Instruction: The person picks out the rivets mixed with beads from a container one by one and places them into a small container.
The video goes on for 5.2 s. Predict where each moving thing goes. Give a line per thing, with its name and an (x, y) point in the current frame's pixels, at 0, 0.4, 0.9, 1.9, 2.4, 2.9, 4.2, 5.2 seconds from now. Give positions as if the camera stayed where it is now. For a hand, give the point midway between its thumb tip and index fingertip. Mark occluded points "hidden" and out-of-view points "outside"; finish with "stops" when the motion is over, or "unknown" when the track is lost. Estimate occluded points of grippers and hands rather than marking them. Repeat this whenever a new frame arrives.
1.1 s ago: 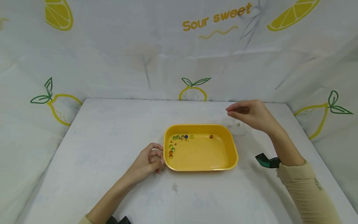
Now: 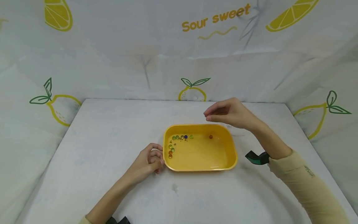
small metal rivet: (175, 144) (175, 144) (175, 144) (175, 144) hidden hidden hidden (174, 137)
right hand: (211, 119) (203, 121) (192, 128) (181, 139) (179, 144) (179, 145) (181, 148) (181, 139)

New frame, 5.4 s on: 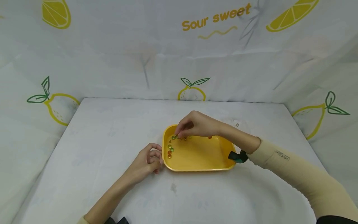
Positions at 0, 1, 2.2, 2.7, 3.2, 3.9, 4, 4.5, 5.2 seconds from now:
small metal rivet: (176, 136) (184, 128) (228, 110) (238, 111) (241, 112) (241, 116) (241, 117) (241, 117) hidden
right hand: (182, 137) (191, 130) (235, 111) (246, 111) (248, 113) (247, 116) (247, 116) (247, 117) (243, 117)

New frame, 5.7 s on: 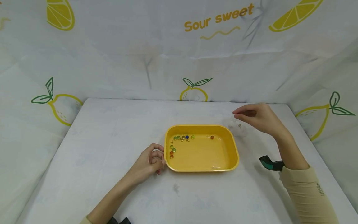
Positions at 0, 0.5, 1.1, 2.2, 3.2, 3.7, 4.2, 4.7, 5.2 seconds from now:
right hand: (241, 117) (231, 117) (217, 120) (199, 129) (190, 141) (190, 142) (191, 142) (195, 146) (199, 147)

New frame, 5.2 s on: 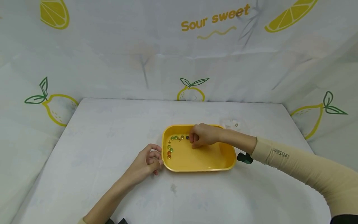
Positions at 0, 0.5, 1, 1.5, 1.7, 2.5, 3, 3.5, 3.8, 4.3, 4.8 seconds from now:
small metal rivet: hidden hidden hidden (189, 139) (190, 137) (195, 129) (212, 121) (231, 113) (241, 110) (246, 111) (242, 116)
right hand: (197, 146) (198, 148) (196, 147) (195, 138) (196, 136) (201, 128) (219, 120) (239, 113) (249, 109) (252, 110) (247, 116)

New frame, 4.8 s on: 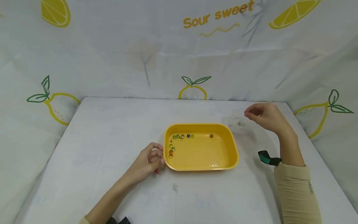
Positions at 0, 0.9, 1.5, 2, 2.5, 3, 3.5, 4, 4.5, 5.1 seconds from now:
right hand: (250, 115) (250, 116) (238, 115) (226, 119) (214, 123) (201, 126) (191, 131) (183, 135) (177, 138) (176, 141)

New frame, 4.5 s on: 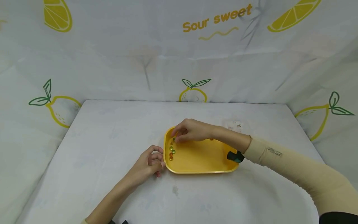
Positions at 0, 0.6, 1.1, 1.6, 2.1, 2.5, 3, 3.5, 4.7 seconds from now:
right hand: (177, 140) (176, 143) (177, 147) (181, 148) (182, 147) (183, 146) (184, 147) (184, 148) (184, 152)

